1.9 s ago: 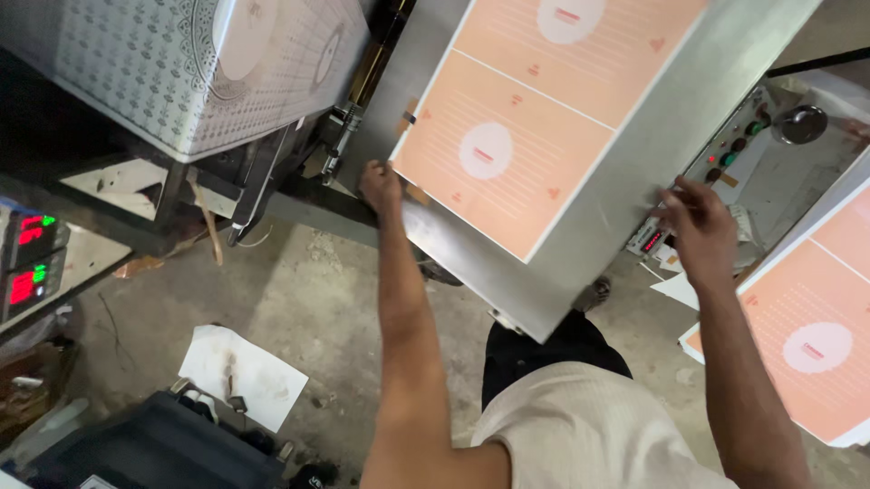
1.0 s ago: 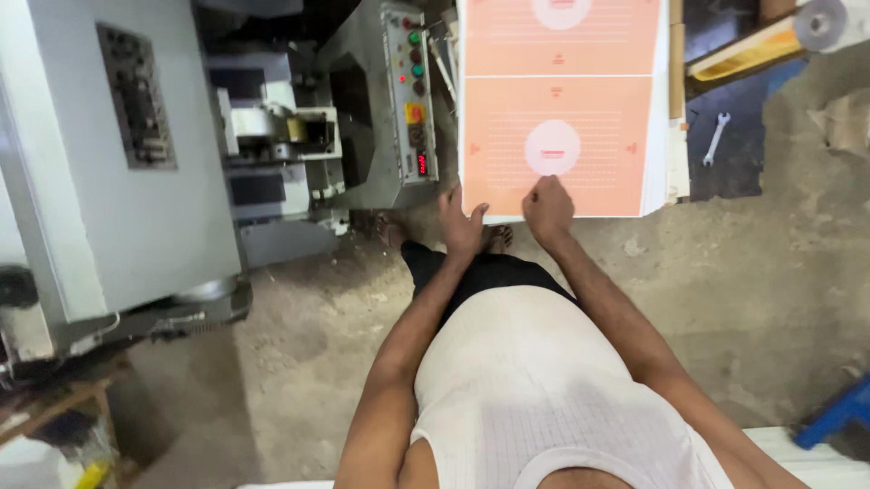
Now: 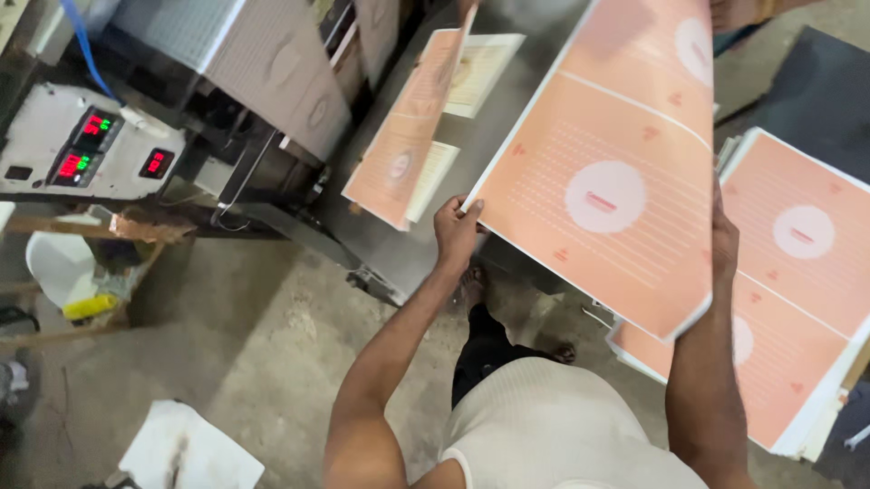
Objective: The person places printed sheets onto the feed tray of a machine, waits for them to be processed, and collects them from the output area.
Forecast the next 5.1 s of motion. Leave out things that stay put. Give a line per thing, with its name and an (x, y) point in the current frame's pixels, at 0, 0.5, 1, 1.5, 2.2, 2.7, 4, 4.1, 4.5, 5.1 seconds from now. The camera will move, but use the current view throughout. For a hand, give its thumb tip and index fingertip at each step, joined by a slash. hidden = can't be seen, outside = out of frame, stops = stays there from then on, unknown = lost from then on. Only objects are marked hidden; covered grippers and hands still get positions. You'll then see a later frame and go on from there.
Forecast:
orange printed sheet: (632, 115) (511, 122) (428, 116) (428, 116) (428, 116) (428, 116) hidden hidden hidden hidden
orange printed sheet: (775, 292) (775, 292) (775, 292) (775, 292) (778, 283) (632, 95) hidden hidden hidden hidden
orange printed sheet: hidden hidden hidden hidden (791, 270) (791, 270) (791, 270) (791, 270) (837, 304) (806, 163)
left hand: (482, 202)/(481, 198) (396, 166)/(390, 167) (311, 140)/(306, 135) (604, 264)/(586, 236) (724, 293)/(724, 281) (491, 201)/(489, 200) (538, 198)/(533, 188) (610, 267)/(596, 241) (667, 337)/(660, 320) (600, 231)/(598, 216)
right hand: (694, 205)/(691, 188) (549, 135)/(562, 123) (622, 187)/(629, 181) (764, 383)/(769, 389) (780, 385)/(786, 377) (702, 200)/(707, 181) (763, 377)/(763, 381) (744, 374)/(744, 378) (720, 378)/(725, 381) (776, 296)/(773, 269)

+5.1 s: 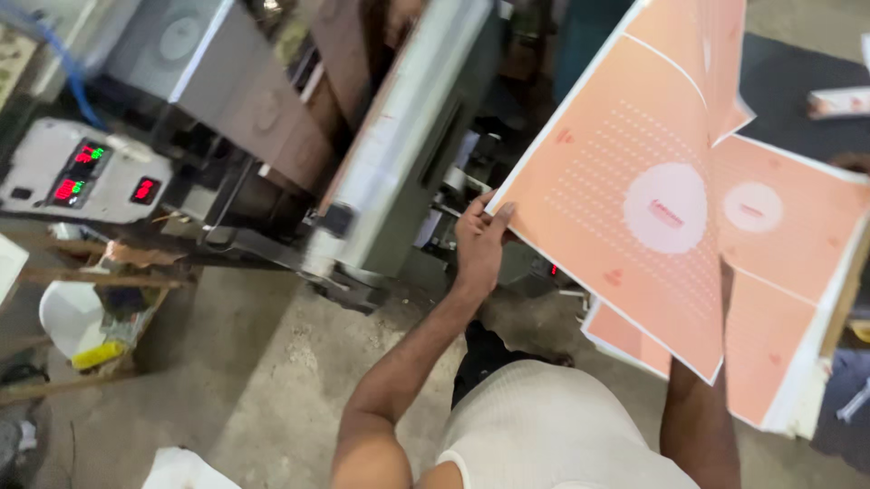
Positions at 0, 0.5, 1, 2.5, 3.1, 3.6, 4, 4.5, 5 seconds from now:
orange printed sheet: (666, 122) (468, 125) (434, 119) hidden (398, 110) hidden hidden hidden hidden
orange printed sheet: (761, 283) (761, 283) (761, 283) (718, 240) (543, 123) (465, 142) (390, 141) stops
orange printed sheet: hidden hidden hidden (753, 266) (753, 266) (753, 266) (753, 266) (753, 266) (735, 255)
left hand: (510, 204)/(510, 193) (388, 199)/(384, 199) (343, 191)/(340, 195) (646, 242)/(644, 228) (419, 206)/(416, 207) (358, 191)/(351, 194) (309, 152)/(305, 142) (609, 318)/(587, 282) (678, 304)/(675, 296)
right hand: (690, 250)/(689, 228) (522, 161)/(533, 149) (520, 164)/(525, 155) (762, 330)/(768, 315) (578, 166)/(594, 148) (510, 154)/(515, 146) (640, 255)/(650, 255) (712, 358)/(714, 365) (777, 379)/(818, 374)

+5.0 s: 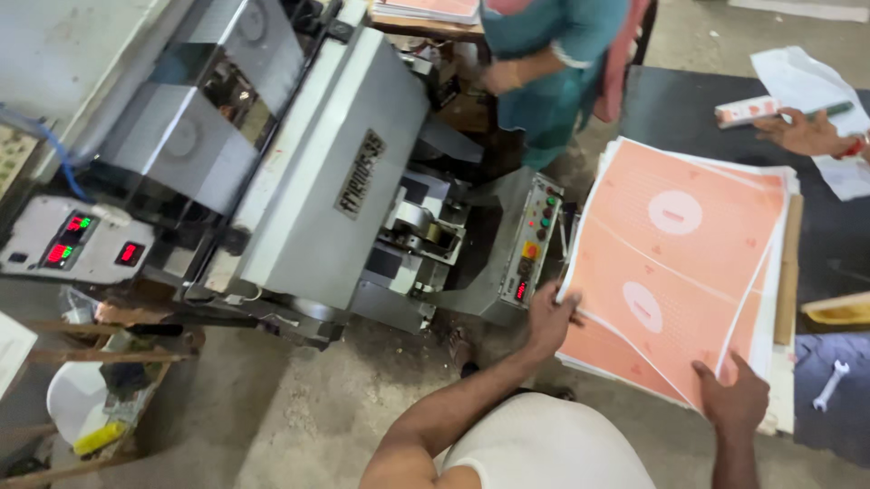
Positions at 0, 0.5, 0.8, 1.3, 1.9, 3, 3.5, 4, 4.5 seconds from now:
orange printed sheet: (662, 261) (526, 146) (469, 185) (419, 186) hidden hidden (351, 143) hidden hidden
orange printed sheet: (612, 356) (612, 356) (612, 356) (612, 356) (612, 356) (553, 178) (444, 178) (412, 185) (324, 183)
left hand: (577, 295)/(576, 290) (390, 249)/(391, 244) (358, 249)/(356, 250) (318, 234)/(313, 239) (385, 200)/(385, 192) (439, 208)/(440, 198) (365, 245)/(363, 246) (330, 242)/(326, 246) (273, 191)/(275, 187)
right hand: (693, 361)/(728, 351) (563, 222)/(564, 210) (476, 184)/(486, 172) (436, 175)/(442, 168) (676, 331)/(680, 336) (610, 253)/(610, 236) (468, 193)/(480, 184) (434, 177)/(439, 168) (605, 269)/(609, 269)

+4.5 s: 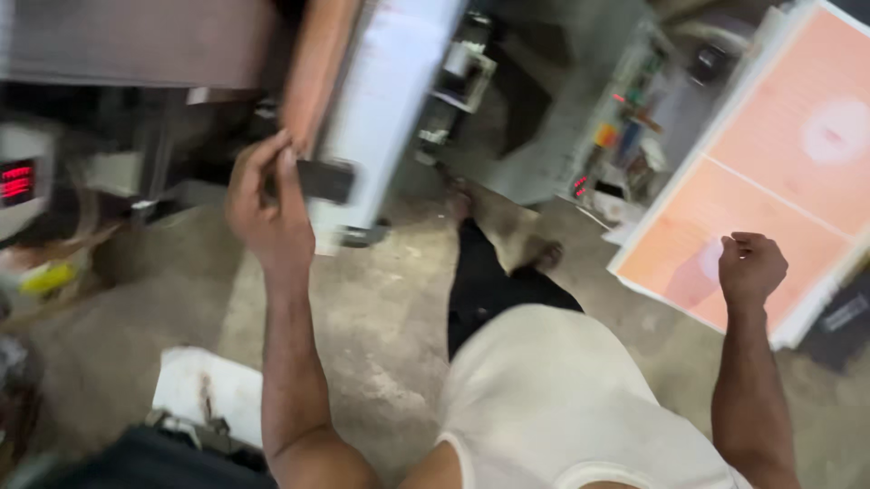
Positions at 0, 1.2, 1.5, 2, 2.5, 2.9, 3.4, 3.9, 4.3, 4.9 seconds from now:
orange printed sheet: (775, 197) (759, 138) (636, 37) (504, 47) (407, 37) (407, 37) (407, 37) (407, 37) (407, 37) hidden
orange printed sheet: hidden (799, 194) (799, 194) (799, 194) (799, 194) (799, 194) (787, 206) (783, 160) (604, 47) (452, 53)
left hand: (295, 158)/(295, 145) (720, 270)/(709, 229) (477, 206)/(471, 203) (370, 147)/(363, 149) (279, 138)/(273, 130) (558, 216)/(552, 202) (692, 302)/(688, 282) (705, 277)/(700, 251) (459, 196)/(456, 195) (334, 154)/(326, 156)
right hand: (725, 233)/(730, 233) (846, 281)/(822, 251) (745, 164)/(745, 135) (549, 99)/(560, 75) (671, 187)/(678, 174) (798, 320)/(798, 324) (753, 325)/(759, 325) (862, 286)/(852, 251) (683, 158)/(687, 130) (552, 121)/(560, 100)

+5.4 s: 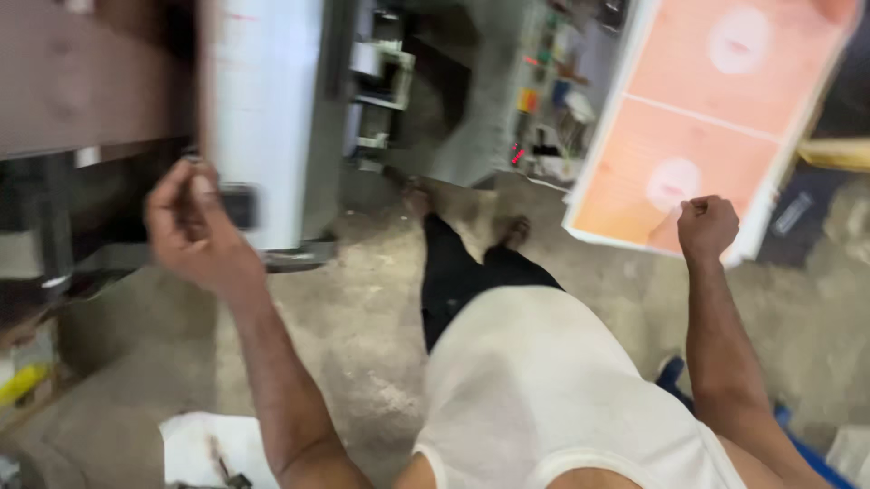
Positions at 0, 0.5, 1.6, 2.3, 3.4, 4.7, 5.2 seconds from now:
orange printed sheet: (704, 118) (681, 124) (447, 40) (299, 44) hidden hidden hidden
orange printed sheet: hidden hidden (716, 119) (716, 119) (698, 125) (402, 58) (262, 58)
left hand: (216, 186)/(210, 175) (617, 241)/(602, 213) (346, 190)/(342, 191) (208, 173)/(206, 176) (650, 233)/(639, 219) (296, 171)/(288, 174) (198, 141)/(190, 133)
right hand: (683, 200)/(691, 202) (673, 243)/(678, 247) (519, 95)/(527, 68) (494, 103)/(494, 83) (730, 248)/(740, 243) (452, 82)/(460, 61) (680, 182)/(688, 179)

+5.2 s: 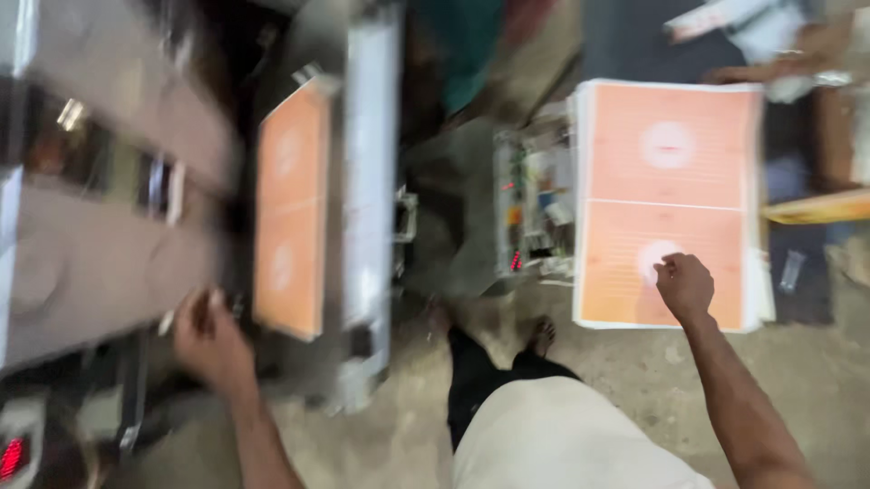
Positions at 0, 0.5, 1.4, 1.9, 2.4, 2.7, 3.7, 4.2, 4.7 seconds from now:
orange printed sheet: (666, 205) (669, 242) (541, 153) (347, 193) (249, 199) (249, 199) (249, 199) (249, 199) hidden
orange printed sheet: hidden hidden (676, 181) (676, 181) (676, 181) (676, 181) (632, 180) (489, 100) (438, 175)
left hand: (227, 302)/(222, 296) (594, 332)/(567, 303) (442, 299)/(433, 284) (328, 287)/(323, 288) (273, 294)/(268, 300) (225, 302)/(220, 296) (616, 261)/(607, 246) (378, 289)/(375, 279) (331, 281)/(326, 280)
right hand: (656, 265)/(663, 261) (661, 328)/(661, 328) (635, 234)/(609, 211) (435, 192)/(442, 172) (457, 203)/(458, 191) (643, 251)/(650, 251) (727, 279)/(751, 261) (569, 209)/(550, 180) (442, 209)/(450, 189)

